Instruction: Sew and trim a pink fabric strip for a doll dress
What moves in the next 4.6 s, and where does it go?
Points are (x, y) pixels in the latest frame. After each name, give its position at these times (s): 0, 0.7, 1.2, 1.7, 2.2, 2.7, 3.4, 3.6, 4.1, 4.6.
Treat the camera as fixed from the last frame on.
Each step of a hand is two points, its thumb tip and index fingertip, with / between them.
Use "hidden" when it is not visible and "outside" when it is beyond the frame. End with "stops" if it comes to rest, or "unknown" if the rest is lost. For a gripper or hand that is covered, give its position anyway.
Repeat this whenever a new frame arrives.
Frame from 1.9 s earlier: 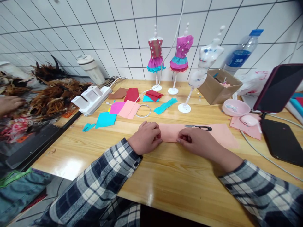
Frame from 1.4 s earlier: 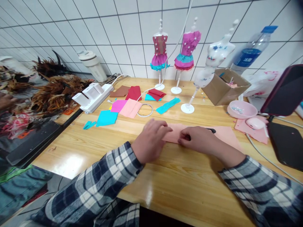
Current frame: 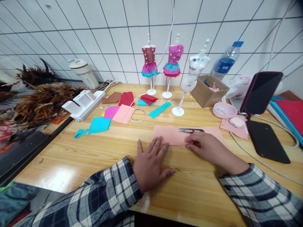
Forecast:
long pink fabric strip: (186, 136) (184, 138) (189, 138) (189, 138) (189, 138) (189, 138) (176, 136) (176, 136) (187, 139) (189, 137)
left hand: (177, 170)/(169, 144) (180, 172)/(173, 144) (178, 169)/(173, 144) (178, 168)/(173, 144) (172, 166)/(169, 142) (166, 165)/(166, 143) (169, 169)/(168, 145) (172, 171)/(171, 146) (176, 167)/(172, 144) (182, 163)/(182, 145)
right hand: (188, 144)/(187, 146) (187, 144)/(193, 146) (179, 160)/(173, 144) (192, 156)/(186, 142) (185, 161)/(179, 141) (184, 143)/(183, 139) (180, 142)/(183, 144) (180, 143)/(183, 145) (189, 148)/(193, 148) (195, 148)/(194, 148)

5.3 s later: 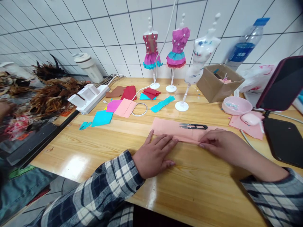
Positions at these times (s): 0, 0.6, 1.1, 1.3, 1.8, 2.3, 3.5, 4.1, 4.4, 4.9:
long pink fabric strip: (191, 134) (190, 134) (189, 133) (189, 133) (191, 134) (194, 134) (195, 133) (197, 132) stops
left hand: (177, 165)/(178, 140) (184, 167)/(183, 140) (183, 163)/(182, 143) (182, 162)/(184, 144) (186, 161)/(186, 145) (193, 165)/(192, 145) (195, 160)/(198, 146) (200, 158)/(202, 145) (201, 157)/(204, 144) (206, 155)/(208, 146)
right hand: (201, 144)/(200, 146) (196, 141)/(205, 148) (196, 141)/(205, 146) (195, 141)/(204, 145) (205, 149)/(204, 145) (210, 144)/(210, 147) (216, 145)/(221, 147) (221, 147)/(223, 148) (222, 146)/(224, 148) (225, 147)/(227, 149)

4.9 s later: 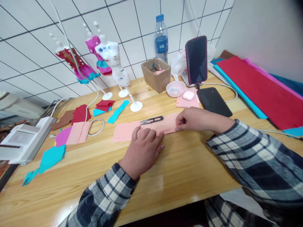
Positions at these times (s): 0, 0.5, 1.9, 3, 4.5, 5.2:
long pink fabric strip: (152, 127) (154, 125) (147, 128) (147, 128) (142, 131) (142, 136)
left hand: (162, 145)/(164, 135) (166, 144)/(167, 134) (167, 147)/(170, 133) (145, 160)/(142, 134) (122, 143)/(124, 141) (116, 155)/(121, 155)
right hand: (177, 129)/(180, 130) (177, 128)/(183, 129) (190, 134)/(182, 125) (179, 149)/(168, 130) (153, 134)/(153, 130) (165, 134)/(165, 133)

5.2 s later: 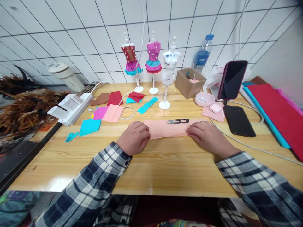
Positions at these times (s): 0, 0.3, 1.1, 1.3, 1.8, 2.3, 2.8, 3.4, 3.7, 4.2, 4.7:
long pink fabric strip: (172, 129) (174, 129) (171, 126) (172, 125) (173, 121) stops
thin white tape roll: (127, 113) (127, 113) (127, 113) (127, 113) (127, 113) (126, 102) (157, 124) (156, 123) (156, 124) (149, 128) (143, 127)
left hand: (146, 139)/(149, 140) (151, 135)/(149, 136) (154, 135)/(152, 129) (150, 132)/(151, 130) (114, 120)/(116, 117) (132, 109)/(133, 109) (162, 134)/(161, 135) (163, 133)/(161, 133) (163, 134)/(162, 134) (154, 130)/(159, 128) (145, 123)/(147, 127)
right hand: (190, 134)/(188, 134) (197, 141)/(194, 140) (181, 130)/(178, 123) (183, 128)/(180, 123) (189, 124)/(185, 121) (183, 121)/(179, 116) (166, 130)/(168, 122) (166, 130)/(169, 125) (167, 129)/(168, 125) (177, 123)/(178, 126) (179, 120)/(181, 123)

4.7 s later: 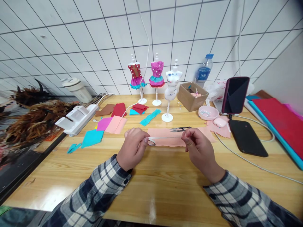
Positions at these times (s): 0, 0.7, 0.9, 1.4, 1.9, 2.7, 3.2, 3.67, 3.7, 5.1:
thin white tape roll: (146, 141) (130, 139) (136, 142) (147, 139) (154, 141) (159, 150) (162, 157) (139, 131) (135, 125) (131, 127)
strip of white tape: (166, 137) (157, 142) (158, 139) hidden hidden hidden hidden hidden hidden (149, 146)
left hand: (147, 138)/(150, 141) (139, 136)/(133, 142) (140, 134)/(136, 141) (149, 145)/(149, 145) (155, 150)/(156, 151) (161, 158)/(162, 160) (162, 168)/(161, 168) (141, 139)/(140, 139) (139, 136)/(138, 135) (147, 146)/(146, 145)
right hand: (183, 136)/(185, 139) (173, 141)/(175, 145) (175, 139)/(178, 143) (175, 145)/(178, 125) (167, 158)/(166, 150) (167, 160)/(166, 161) (169, 168)/(167, 168) (179, 152)/(175, 153) (179, 148)/(176, 148) (150, 144)/(153, 141)

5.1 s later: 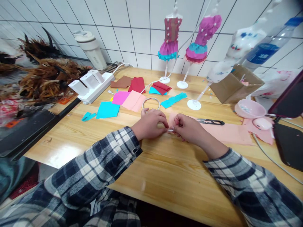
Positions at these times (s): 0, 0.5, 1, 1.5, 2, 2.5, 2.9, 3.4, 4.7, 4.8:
strip of white tape: (170, 131) (169, 130) (169, 130) (172, 131) (173, 133) (175, 132) (175, 133) (174, 133) (177, 133) (177, 134)
left hand: (168, 130)/(166, 129) (167, 128)/(167, 128) (168, 130)/(168, 127) (165, 129)/(165, 127) (172, 129)/(173, 126) (171, 130)/(172, 127) (170, 130)/(171, 126) (171, 129)/(171, 126) (171, 129)/(170, 122) (170, 129)/(170, 122)
right hand: (172, 128)/(176, 126) (170, 128)/(174, 127) (170, 129)/(176, 130) (175, 131)/(184, 131) (174, 132)/(183, 131) (176, 131)/(186, 131) (180, 136)/(187, 132) (180, 136)/(184, 131) (186, 136)/(189, 132) (186, 136)/(189, 133)

